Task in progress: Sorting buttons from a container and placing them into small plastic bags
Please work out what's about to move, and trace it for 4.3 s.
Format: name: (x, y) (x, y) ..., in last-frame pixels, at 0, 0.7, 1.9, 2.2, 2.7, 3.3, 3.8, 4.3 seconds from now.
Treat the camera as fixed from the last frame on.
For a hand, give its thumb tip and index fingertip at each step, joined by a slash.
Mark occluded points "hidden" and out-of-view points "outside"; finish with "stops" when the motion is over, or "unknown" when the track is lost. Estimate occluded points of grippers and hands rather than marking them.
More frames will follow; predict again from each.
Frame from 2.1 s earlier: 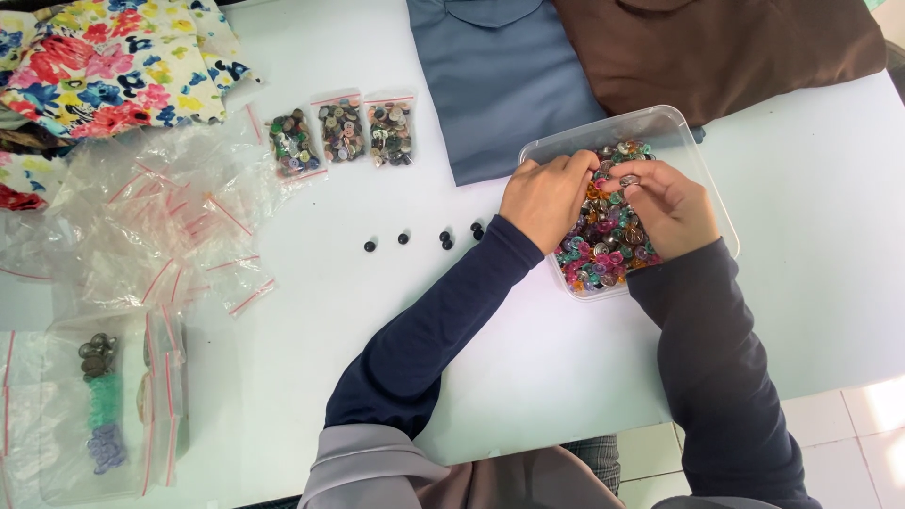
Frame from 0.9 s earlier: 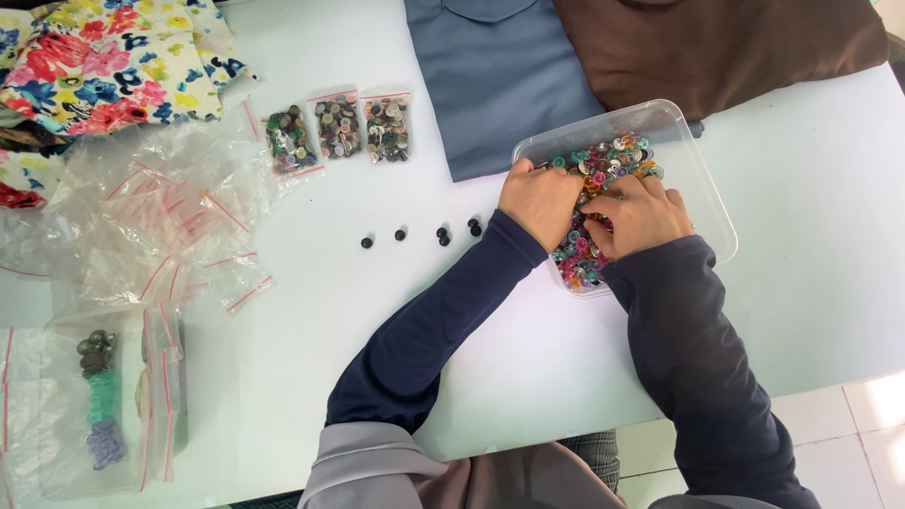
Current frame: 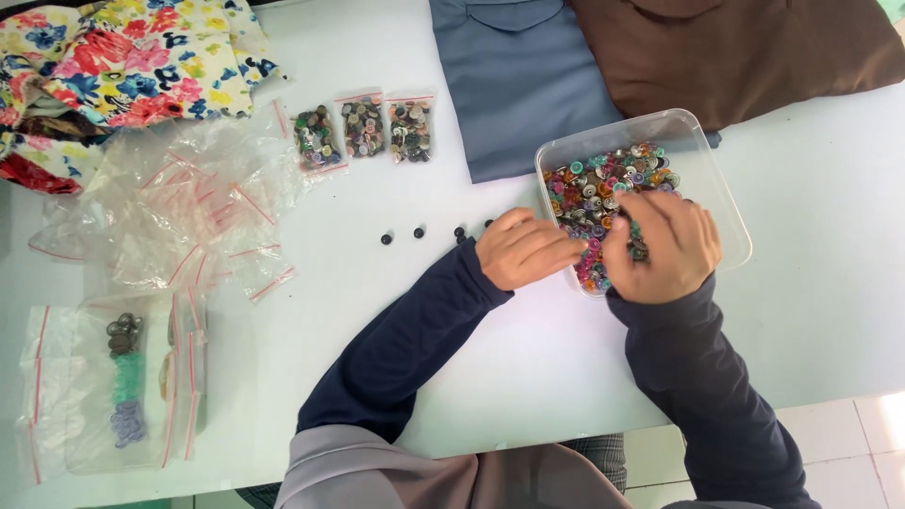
black button: (386, 239) (386, 239) (386, 239) (386, 239) (386, 239) (386, 239) (401, 244) (407, 242)
black button: hidden (392, 257) (395, 251) (399, 251) (407, 252) stops
black button: hidden (451, 284) (427, 249) (430, 248) (436, 246) stops
left hand: (582, 251)/(584, 239) (394, 258)/(386, 252) (392, 259)/(393, 248) (400, 259)/(403, 248) (399, 257)/(405, 241) (407, 259)/(401, 235) stops
right hand: (617, 220)/(613, 199) (446, 286)/(447, 278) (423, 257)/(414, 242) (429, 252)/(423, 242) (431, 251)/(422, 241) (432, 251)/(427, 233) stops

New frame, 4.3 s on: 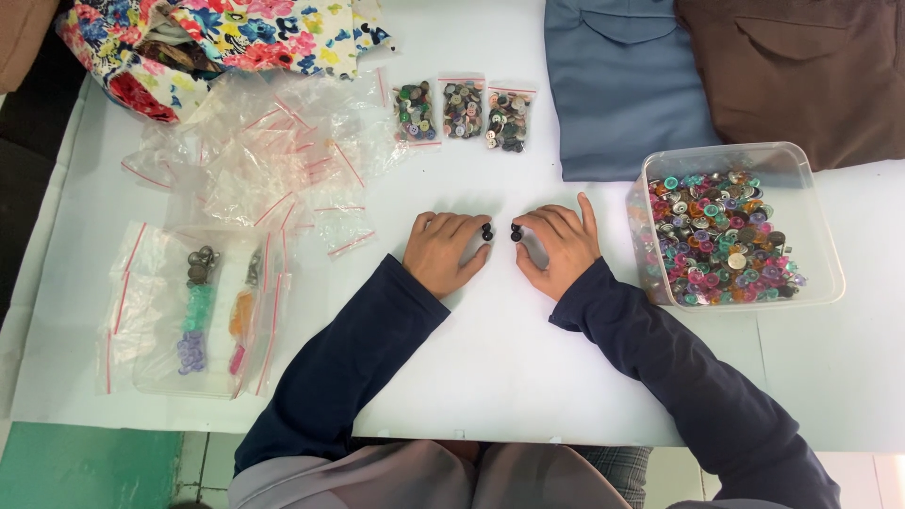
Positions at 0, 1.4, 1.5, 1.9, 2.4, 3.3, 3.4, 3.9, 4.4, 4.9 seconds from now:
handful of colorful buttons: hidden hidden hidden (692, 241) (727, 216) (737, 212) (737, 212) (729, 215) (715, 220) hidden
left hand: (487, 246)/(487, 218) (674, 260)/(667, 246) (672, 260)/(669, 245) (694, 239)/(700, 224) (705, 221)/(719, 201) (710, 212)/(720, 196) (714, 213)/(722, 195) (715, 207)/(729, 194) (711, 212)/(718, 207) (704, 215)/(705, 210)
right hand: (521, 242)/(515, 223) (657, 309)/(671, 245) (650, 299)/(669, 241) (672, 264)/(691, 223) (709, 241)/(736, 195) (731, 222)/(738, 189) (728, 222)/(737, 193) (726, 224)/(728, 203) (719, 225)/(714, 230) (715, 228)/(711, 238)

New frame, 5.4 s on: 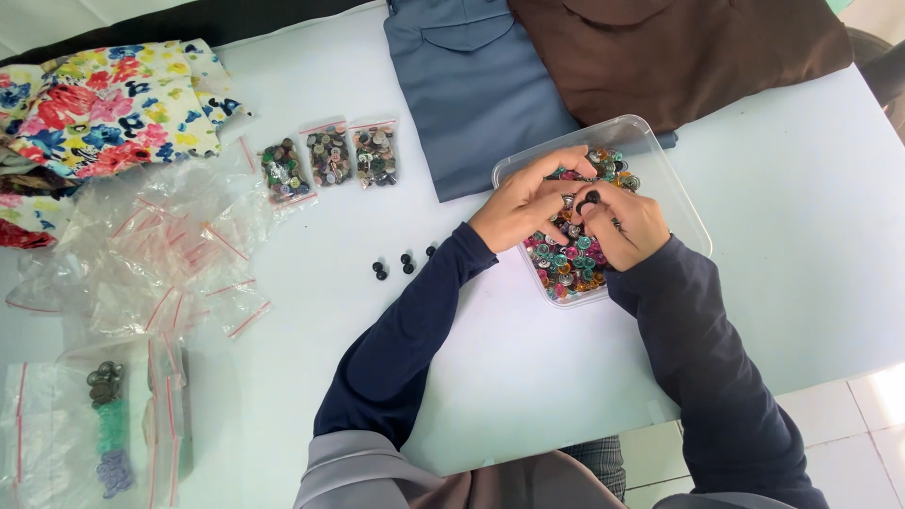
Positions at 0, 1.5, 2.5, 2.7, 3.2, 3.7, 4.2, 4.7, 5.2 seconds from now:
small clear zip bag: (235, 300) (235, 300) (235, 300) (234, 326) (254, 342) (346, 360) (354, 336) stops
black button: hidden (340, 285) (357, 280) stops
black button: (593, 198) (360, 290) (364, 276) stops
left hand: (553, 209)/(593, 171) (333, 298)/(319, 269) (298, 336)/(282, 315) (248, 358)/(218, 343) (262, 365)/(229, 354) (341, 342)/(349, 339) (322, 301)/(363, 325) (331, 297)/(376, 292) (337, 298)/(374, 301)
right hand: (589, 199)/(571, 209) (342, 304)/(332, 297) (284, 342)/(277, 330) (241, 351)/(213, 331) (258, 345)/(261, 341) (338, 349)/(338, 331) (359, 310)/(360, 299) (354, 311)/(350, 308) (357, 313)/(348, 310)

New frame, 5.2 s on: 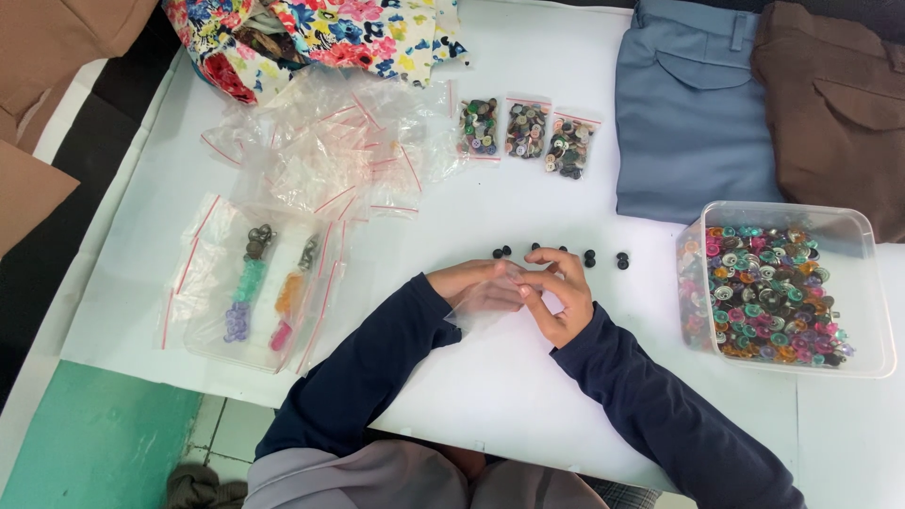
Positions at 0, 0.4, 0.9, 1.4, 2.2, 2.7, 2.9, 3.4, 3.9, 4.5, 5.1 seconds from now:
small clear zip bag: (488, 301) (489, 303) (485, 303) (489, 303) (495, 285) (478, 304) (475, 305) (455, 249) (479, 280) (487, 287) (480, 263)
black button: (498, 253) (498, 253) (498, 253) (498, 253) (498, 253) (498, 253) (498, 253) hidden hidden (490, 298) (471, 286)
black button: (506, 250) (506, 250) (506, 250) (506, 250) (506, 250) (506, 250) (506, 250) (502, 248) (551, 247) (517, 268) (480, 283)
left hand: (506, 263)/(527, 279) (505, 267)/(527, 279) (506, 273)/(531, 283) (509, 263)/(523, 285) (489, 295)/(497, 275) (504, 276)/(523, 291) (502, 278)/(523, 286) (446, 210)/(481, 212) (492, 247)/(502, 256) (501, 256)/(513, 259) (474, 230)/(510, 235)
right hand: (524, 284)/(516, 278) (522, 288)/(512, 280) (516, 294)/(514, 284) (505, 302)/(516, 283) (547, 273)/(534, 284) (513, 299)/(512, 299) (511, 303)/(505, 294) (504, 267)/(490, 258) (549, 254)/(555, 243) (551, 265)/(533, 256) (537, 259)/(528, 257)

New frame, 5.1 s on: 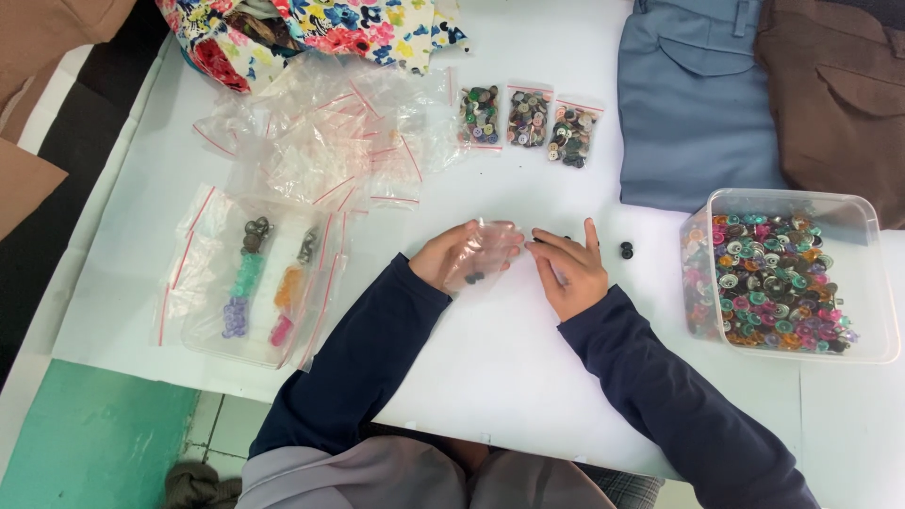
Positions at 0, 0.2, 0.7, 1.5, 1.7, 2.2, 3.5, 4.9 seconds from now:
small clear zip bag: (481, 256) (490, 277) (492, 284) (485, 257) (507, 269) (556, 289) (544, 246) (544, 242)
black button: (471, 279) (476, 298) (476, 305) hidden hidden hidden hidden hidden
black button: (479, 276) (487, 300) (488, 307) hidden hidden hidden hidden hidden
left hand: (475, 222)/(511, 226) (499, 238)/(521, 255) (509, 253)/(521, 267) (481, 212)/(514, 229) (512, 227)/(541, 246) (578, 262)/(594, 273) (536, 208)/(567, 214) (534, 202)/(566, 208)
right hand: (539, 250)/(529, 248) (552, 245)/(550, 239) (535, 265)/(523, 239) (564, 261)/(553, 258) (571, 265)/(566, 263) (596, 270)/(607, 260) (592, 261)/(581, 257) (616, 264)/(604, 249)

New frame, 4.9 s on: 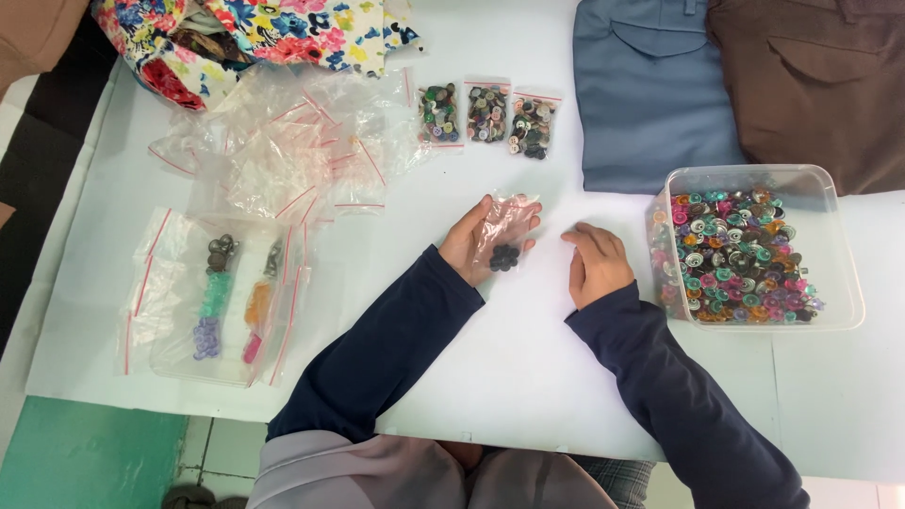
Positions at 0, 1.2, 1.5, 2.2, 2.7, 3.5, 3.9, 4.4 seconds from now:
small clear zip bag: (506, 235) (520, 249) (528, 255) (566, 232) (567, 229) (545, 231) (563, 227) (550, 230)
left hand: (491, 196)/(525, 199) (523, 216)/(547, 226) (513, 225)/(545, 220) (543, 253)/(542, 241) (544, 254)/(544, 242) (540, 253)/(531, 260) (532, 242)/(534, 238) (534, 256)/(532, 252)
right hand: (580, 250)/(567, 236) (572, 250)/(575, 223) (531, 269)/(534, 265) (576, 243)/(571, 239) (558, 257)/(561, 239) (552, 261)/(552, 244) (566, 252)/(568, 236) (561, 255)/(565, 236)

